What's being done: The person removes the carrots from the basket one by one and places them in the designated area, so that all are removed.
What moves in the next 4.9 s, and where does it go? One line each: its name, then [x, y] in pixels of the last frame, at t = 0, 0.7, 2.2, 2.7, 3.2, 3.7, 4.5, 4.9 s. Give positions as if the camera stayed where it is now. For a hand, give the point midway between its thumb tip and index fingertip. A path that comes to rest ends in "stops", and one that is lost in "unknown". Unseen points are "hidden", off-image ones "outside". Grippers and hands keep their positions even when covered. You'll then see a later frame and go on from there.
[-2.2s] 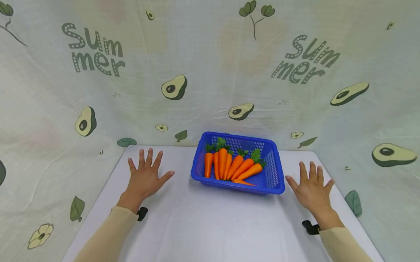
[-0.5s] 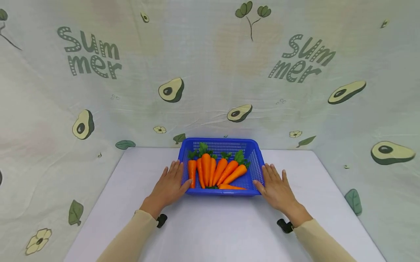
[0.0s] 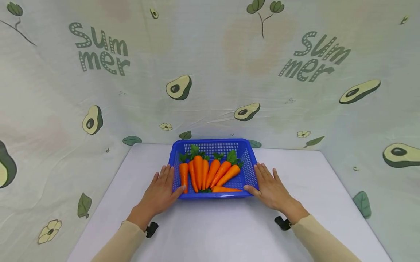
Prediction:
orange toy carrot: [198, 169] [198, 169] [198, 169] [198, 169] [189, 166] [189, 165] [192, 158] [199, 155]

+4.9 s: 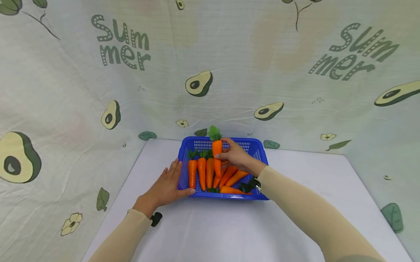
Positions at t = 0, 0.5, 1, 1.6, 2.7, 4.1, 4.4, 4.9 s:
orange toy carrot: [217, 156] [230, 154] [247, 152] [270, 150] [284, 165] [281, 171] stops
right hand: [218, 148] [229, 146] [247, 144] [272, 141] [286, 159] [283, 164] stops

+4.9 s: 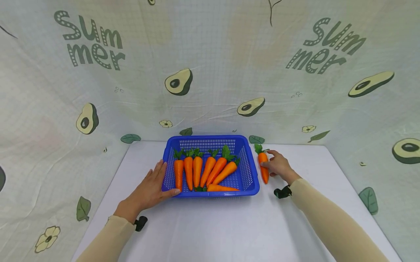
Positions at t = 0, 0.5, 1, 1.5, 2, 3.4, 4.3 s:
orange toy carrot: [178, 173] [178, 173] [178, 173] [178, 173] [178, 173] [175, 168] [184, 157]
right hand: [268, 159] [264, 144] [213, 146] [185, 161] [180, 164] [176, 162] [182, 149]

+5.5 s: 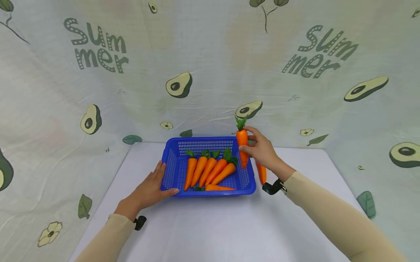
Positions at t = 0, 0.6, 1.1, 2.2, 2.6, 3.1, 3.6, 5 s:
orange toy carrot: [243, 146] [273, 152] [277, 161] [273, 170] [273, 169] [274, 169] [273, 169] [269, 166]
right hand: [243, 138] [275, 142] [280, 153] [275, 163] [274, 163] [276, 162] [275, 163] [224, 150]

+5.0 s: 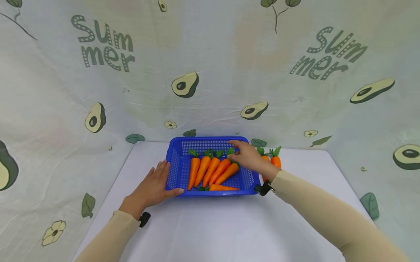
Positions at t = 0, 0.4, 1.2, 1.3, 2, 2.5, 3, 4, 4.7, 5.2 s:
orange toy carrot: [194, 171] [194, 171] [190, 173] [190, 173] [179, 173] [176, 172] [178, 165] [203, 154] [230, 149] [250, 149]
right hand: [228, 150] [201, 156] [191, 158] [190, 159] [182, 168] [175, 168] [177, 158] [202, 145] [229, 141] [251, 139]

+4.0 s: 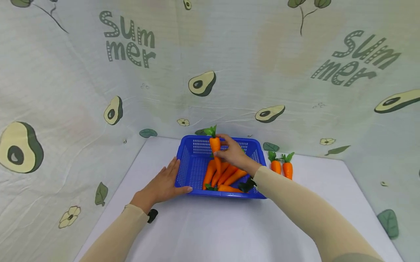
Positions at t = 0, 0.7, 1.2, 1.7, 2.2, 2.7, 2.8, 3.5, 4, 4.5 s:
orange toy carrot: [216, 154] [243, 151] [264, 152] [287, 155] [301, 162] [307, 168] [307, 170] [304, 176] [303, 178] [301, 178]
right hand: [215, 144] [243, 142] [266, 142] [290, 145] [305, 153] [311, 160] [311, 162] [307, 169] [306, 171] [304, 171]

